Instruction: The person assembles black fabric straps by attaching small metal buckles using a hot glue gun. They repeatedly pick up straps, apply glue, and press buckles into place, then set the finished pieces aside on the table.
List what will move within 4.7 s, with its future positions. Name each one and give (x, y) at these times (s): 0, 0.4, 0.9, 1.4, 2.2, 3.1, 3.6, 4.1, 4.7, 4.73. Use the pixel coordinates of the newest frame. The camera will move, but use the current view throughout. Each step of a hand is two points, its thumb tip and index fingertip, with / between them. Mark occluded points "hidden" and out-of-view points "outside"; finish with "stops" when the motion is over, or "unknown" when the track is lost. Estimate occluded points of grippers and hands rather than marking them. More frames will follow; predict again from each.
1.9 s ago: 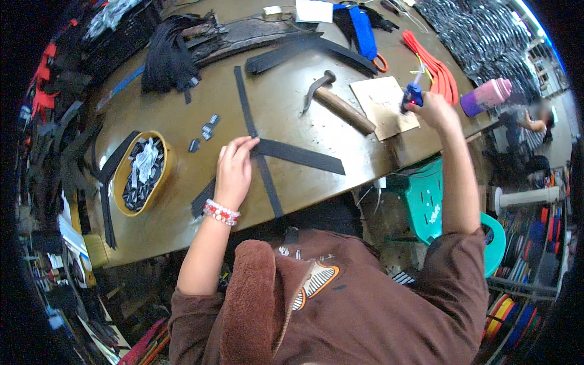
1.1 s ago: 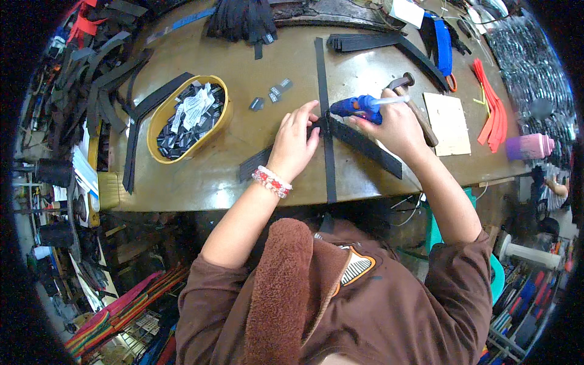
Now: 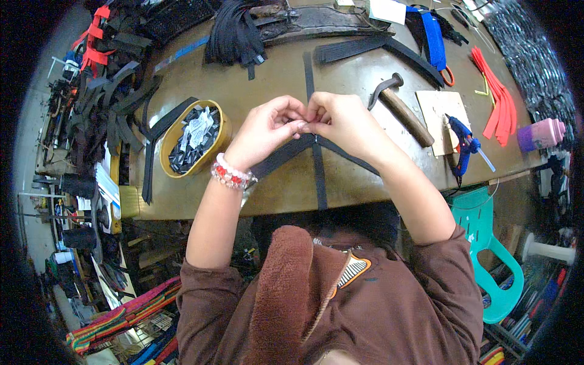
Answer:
wide black V-shaped strap: (316, 140) (316, 140) (319, 134) (318, 134) (319, 134) (342, 174) (312, 137) (323, 141) stops
narrow black strap: (317, 146) (317, 146) (315, 126) (317, 115) (317, 114) (346, 152) (311, 118) (322, 125) (322, 129) (323, 130)
small black label: (306, 123) (325, 136) (326, 133) (324, 134) (326, 133) (349, 174) hidden hidden hidden hidden
left hand: (298, 120)/(300, 114) (308, 194)/(311, 162) (322, 193)/(322, 176) (320, 118)/(308, 117) (342, 170)/(331, 131) (354, 212)/(361, 189) (295, 157)/(307, 163) (317, 128)/(313, 119) (314, 155)/(320, 154) (316, 157)/(321, 156)
right hand: (314, 125)/(319, 114) (325, 130)/(330, 129) (337, 143)/(332, 134) (337, 154)/(329, 145) (390, 109)/(392, 84) (401, 130)/(405, 104) (407, 116)/(409, 97) (325, 139)/(325, 128) (337, 147)/(328, 130) (337, 147)/(327, 130)

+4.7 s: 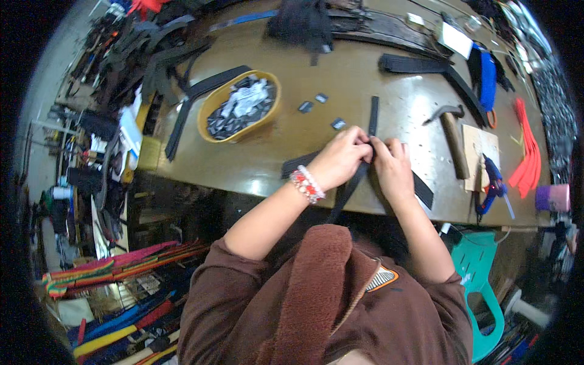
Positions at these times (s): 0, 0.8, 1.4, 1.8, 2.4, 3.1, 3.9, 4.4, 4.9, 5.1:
blue hot glue gun: (493, 181) (493, 181) (493, 181) (493, 181) (493, 181) (504, 172) (405, 135) (491, 182) stops
small white label: hidden (244, 86) (360, 140) (385, 173) (382, 170) (358, 150) (350, 142) (383, 176) (363, 152) (365, 142)
left hand: (358, 160)/(363, 160) (241, 90)/(241, 83) (355, 138)/(354, 130) (375, 172)/(381, 158) (375, 171)/(377, 160) (347, 146)/(351, 144) (339, 139)/(344, 139) (373, 170)/(375, 169) (359, 153)/(351, 150) (361, 142)/(352, 139)
right hand: (379, 156)/(375, 136) (380, 156)/(375, 141) (363, 143)/(364, 137) (384, 166)/(386, 165) (388, 173)/(385, 168) (492, 176)/(502, 175) (393, 150)/(410, 142) (471, 195)/(483, 197) (378, 162)/(382, 153) (383, 152)/(381, 141)

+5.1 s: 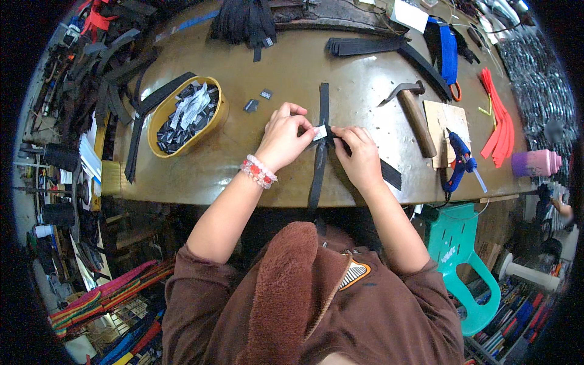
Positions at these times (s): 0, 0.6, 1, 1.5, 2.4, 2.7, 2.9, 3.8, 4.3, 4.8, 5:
wooden-handled hammer: (416, 120) (416, 120) (416, 120) (409, 102) (393, 156) (410, 133) (408, 133) (402, 131) stops
wide black V-shaped strap: (325, 133) (324, 133) (326, 134) (331, 151) (327, 172) (203, 69) (132, 93) (140, 110) stops
narrow black strap: (325, 120) (323, 121) (328, 115) (333, 124) (336, 146) (205, 62) (184, 70) (136, 95) stops
narrow black strap: hidden hidden hidden hidden hidden hidden hidden hidden hidden (253, 3) (239, 2)
small white label: (319, 132) (321, 132) (320, 134) (320, 147) (319, 169) (212, 69) (133, 90) hidden hidden hidden hidden
left hand: (314, 133)/(305, 132) (303, 152)/(315, 139) (307, 154)/(318, 141) (312, 170)/(320, 162) (334, 215)/(338, 196) (181, 87)/(188, 89) (122, 112)/(126, 106) (247, 35)/(239, 38) (246, 15)/(226, 6) (256, 9)/(255, 2) (245, 9)/(235, 4)
right hand: (339, 140)/(335, 129) (336, 165)/(322, 157) (334, 120)/(335, 114) (402, 107)/(403, 84) (388, 168)/(394, 141) (410, 144)/(417, 121) (410, 146)/(417, 124) (404, 145)/(411, 127) stops

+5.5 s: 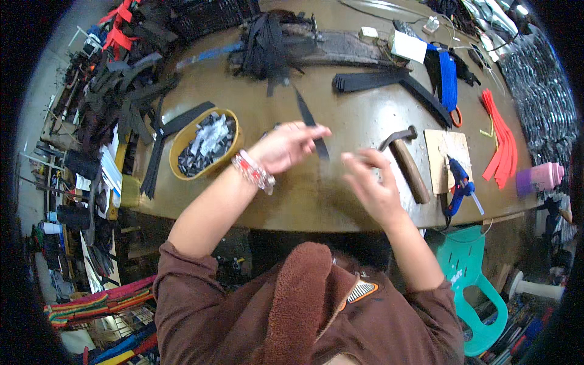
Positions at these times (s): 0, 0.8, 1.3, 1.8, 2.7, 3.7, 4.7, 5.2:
blue hot glue gun: (460, 182) (460, 182) (460, 182) (388, 158) (462, 181) (472, 196) (472, 196) (445, 152)
narrow black strap: (312, 126) (328, 159) (326, 162) (326, 163) (325, 152) stops
wide black V-shaped strap: hidden hidden hidden hidden hidden (399, 61) (330, 161) (327, 158)
left hand: (314, 124)/(321, 125) (328, 185)/(330, 152) (327, 182)/(324, 147) (332, 184)/(327, 146) (329, 187)/(321, 132) (325, 162)/(317, 122) (320, 173)/(330, 162) (315, 164)/(323, 150)
right hand: (357, 179)/(353, 160) (327, 238)/(327, 228) (451, 198)/(468, 203) (392, 169)/(402, 157) (454, 189)/(462, 191) (400, 73)/(406, 67) (425, 193)/(441, 192) (437, 165)/(455, 160)

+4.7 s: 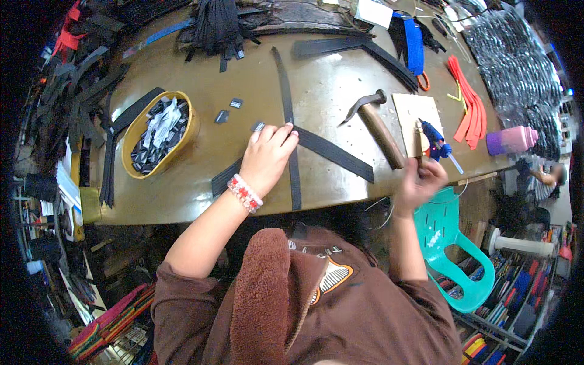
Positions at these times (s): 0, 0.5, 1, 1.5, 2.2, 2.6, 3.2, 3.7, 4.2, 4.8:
blue hot glue gun: (435, 142) (420, 114) (329, 127) (442, 138) (437, 148) stops
narrow black strap: (290, 123) (290, 123) (290, 123) (290, 123) (290, 123) (290, 123) (290, 125) (294, 117) (293, 110) (319, 141)
wide black V-shaped strap: (294, 133) (291, 131) (295, 133) (294, 134) (288, 135) (289, 135) (295, 135) (298, 133) (298, 131) (317, 161)
small black label: hidden hidden hidden hidden (282, 125) (285, 136) (289, 142) (285, 131) (286, 130) (309, 160)
left hand: (285, 147)/(295, 134) (279, 138)/(285, 122) (286, 139)/(284, 117) (260, 96)/(266, 89) (280, 121)/(276, 122) (285, 133)/(277, 128) (287, 161)/(290, 151) (281, 155)/(286, 142) (281, 157)/(290, 141) (319, 207)/(319, 169)
right hand: (400, 158)/(416, 155) (410, 129)/(427, 122) (325, 140)/(344, 127) (431, 138)/(436, 139) (351, 162)/(354, 154) (328, 157)/(332, 146) (305, 160)/(299, 152) (295, 117)/(302, 116) (299, 114)/(306, 110) (378, 125)/(380, 98)

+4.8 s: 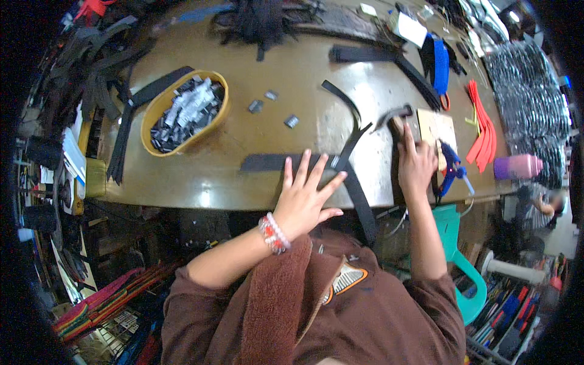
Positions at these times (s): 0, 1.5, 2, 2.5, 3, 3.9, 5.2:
wooden-handled hammer: (401, 135) (411, 147) stops
narrow black strap: (350, 144) (337, 111) (324, 129) (324, 125) (326, 124) stops
wide black V-shaped strap: (341, 163) (318, 140) (322, 145) (323, 140) (326, 137) stops
small white label: hidden hidden hidden hidden (190, 109) (328, 152) (295, 138)
left hand: (338, 209)/(344, 171) (328, 144)/(323, 132) (312, 133)/(321, 126) (313, 155)/(318, 152) (192, 110)/(186, 105) (319, 153)/(318, 149) (288, 137)/(292, 136)
right hand: (401, 137)/(406, 112) (332, 107)/(348, 109) (336, 150)/(330, 138) (330, 153)/(328, 134) (338, 149)/(332, 134) (344, 158)/(344, 141) (441, 173)/(452, 176)

